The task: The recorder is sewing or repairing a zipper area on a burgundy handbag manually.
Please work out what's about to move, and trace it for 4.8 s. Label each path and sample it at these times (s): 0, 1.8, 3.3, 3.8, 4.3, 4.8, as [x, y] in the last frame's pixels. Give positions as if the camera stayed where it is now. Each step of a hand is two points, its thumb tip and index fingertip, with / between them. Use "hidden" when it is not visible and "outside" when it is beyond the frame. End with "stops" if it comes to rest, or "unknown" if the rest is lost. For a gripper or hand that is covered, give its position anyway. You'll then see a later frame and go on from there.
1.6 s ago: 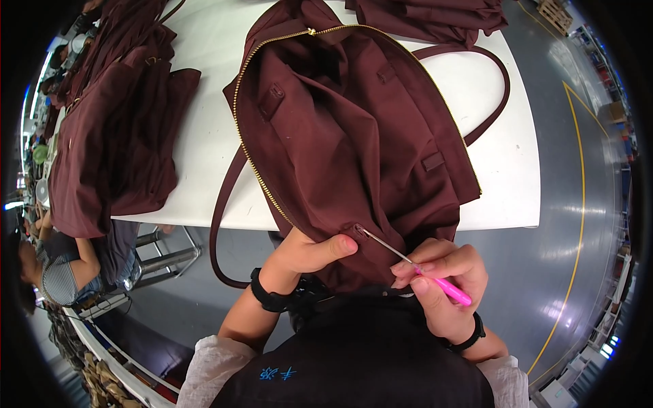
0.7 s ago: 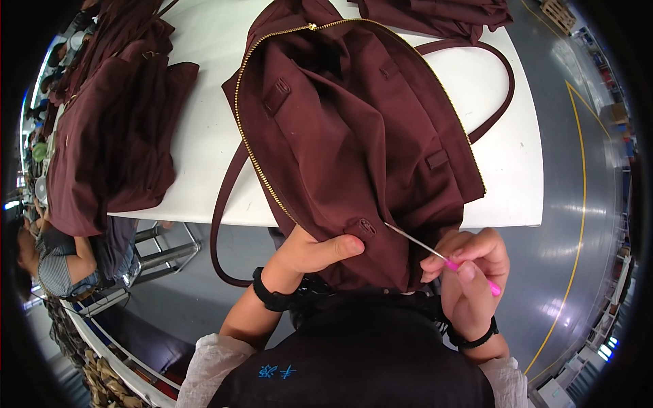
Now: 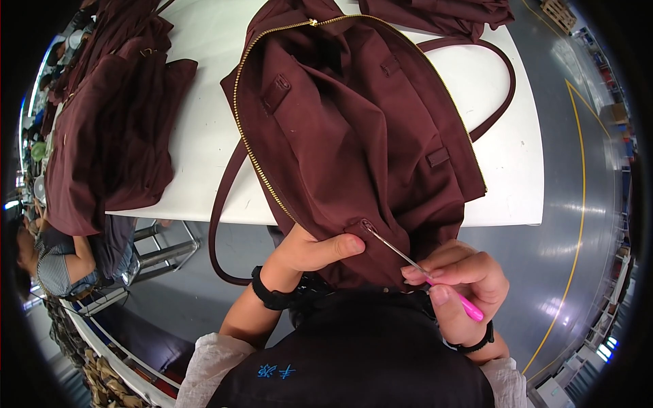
pink-handled metal awl: [432, 282] [427, 286] [437, 271] [440, 270] [431, 259] [421, 253]
right hand: [419, 286]/[429, 274] [413, 289]/[424, 284] [438, 277]/[443, 267] [432, 270]/[441, 267] [440, 258]/[438, 253] [436, 249]/[428, 246]

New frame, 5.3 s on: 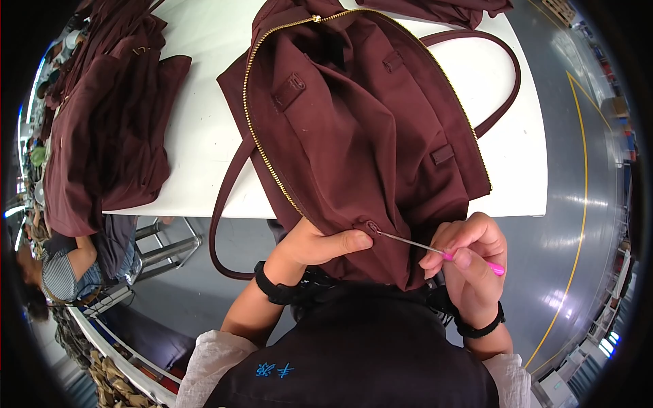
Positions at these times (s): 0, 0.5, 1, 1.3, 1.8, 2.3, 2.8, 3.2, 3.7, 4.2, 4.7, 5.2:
burgundy tote bag with gold zipper: [353, 138] [351, 137] [359, 146] [364, 147] [361, 147] [367, 150] [378, 155] [379, 160] [373, 163] [412, 188] [412, 175] [406, 175]
pink-handled metal awl: [446, 255] [438, 258] [464, 308] [436, 316] [426, 288] stops
left hand: [363, 244]/[368, 208] [363, 242]/[369, 204] [353, 240]/[359, 195] [352, 227]/[356, 181] [359, 227]/[362, 182] [362, 241]/[373, 199] [377, 257]/[385, 229] [383, 259]/[390, 236] [366, 255]/[388, 200] [412, 184]/[420, 149] [366, 209]/[374, 173] [350, 196]/[371, 171]
right hand: [457, 252]/[456, 249] [445, 258]/[446, 251] [462, 319]/[464, 312] [432, 318]/[436, 312] [441, 319]/[429, 306] [456, 266]/[456, 258] [423, 247]/[425, 248] [422, 256]/[438, 256] [419, 252]/[399, 236] [411, 211]/[429, 192] [404, 189]/[415, 179] [412, 190]/[407, 178]

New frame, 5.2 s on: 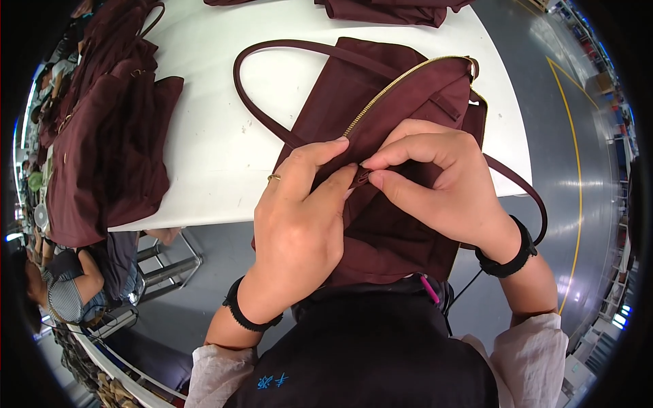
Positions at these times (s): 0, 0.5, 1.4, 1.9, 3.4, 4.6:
left hand: [331, 191]/[346, 167] [337, 190]/[345, 173] [341, 190]/[346, 173] [336, 185]/[347, 168] [336, 181]/[345, 166] [348, 192]/[352, 178]
right hand: [383, 178]/[378, 168] [387, 178]/[377, 170] [385, 172]/[385, 167] [384, 170]/[385, 163] [382, 172]/[381, 164] [395, 182]/[402, 172]

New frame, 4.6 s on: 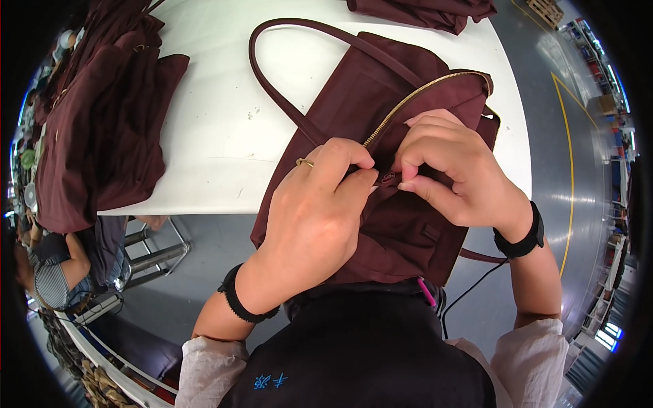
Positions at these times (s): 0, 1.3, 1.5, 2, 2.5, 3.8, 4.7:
left hand: [359, 191]/[366, 177] [360, 183]/[366, 172] [368, 183]/[372, 175] [366, 187]/[370, 178] [350, 184]/[361, 171] [347, 188]/[357, 173] [365, 206]/[355, 164]
right hand: [408, 186]/[417, 177] [392, 184]/[392, 176] [399, 178]/[399, 177] [394, 178]/[398, 169] [413, 157]/[417, 145] [384, 177]/[388, 170] [393, 195]/[394, 181]

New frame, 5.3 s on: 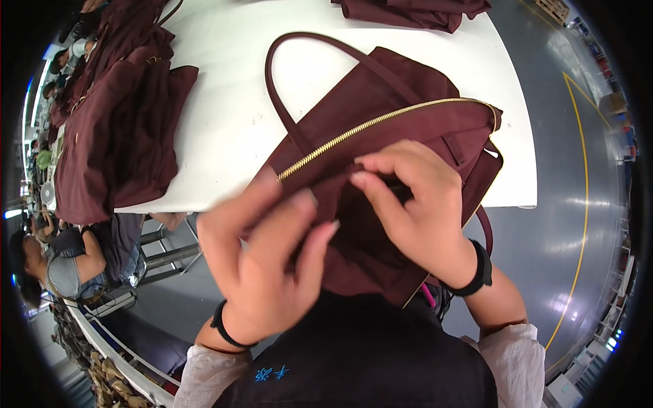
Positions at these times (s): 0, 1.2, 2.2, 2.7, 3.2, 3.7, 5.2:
burgundy tote bag with gold zipper: [375, 175] [385, 150] [387, 146] [386, 146] [383, 145] [382, 148] [377, 150]
left hand: [331, 235]/[309, 194] [371, 134]/[376, 151] [377, 147]/[381, 130] [378, 144]/[380, 134] [382, 144]/[379, 135] [375, 145]/[381, 134] [371, 147]/[373, 141]
right hand: [360, 175]/[368, 165] [400, 158]/[391, 143] [410, 149]/[406, 140] [409, 153]/[417, 153] [410, 144]/[409, 139] [414, 155]/[417, 154] [409, 157]/[413, 156]

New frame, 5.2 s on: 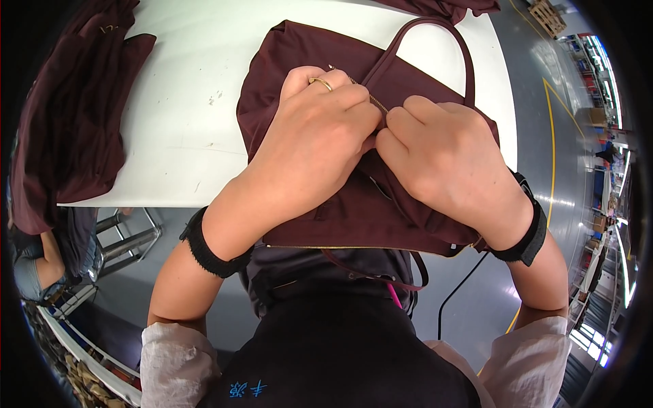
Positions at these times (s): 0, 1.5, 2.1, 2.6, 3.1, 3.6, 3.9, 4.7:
burgundy tote bag with gold zipper: [367, 141] [375, 153] [369, 161] [372, 164] [370, 159] [360, 152] [344, 147] [359, 155]
left hand: [359, 137]/[363, 130] [348, 160]/[349, 150] [325, 160]/[329, 146] [315, 153]/[323, 140] [249, 167]/[257, 139] [284, 220]/[292, 208] [377, 194]/[396, 166] [419, 193]/[425, 174]
right hand: [404, 152]/[411, 154] [449, 172]/[440, 172] [477, 207]/[473, 199] [438, 226]/[450, 183] [460, 196]/[457, 169] [460, 179]/[455, 168] [440, 188]/[436, 176] [437, 204]/[434, 183]

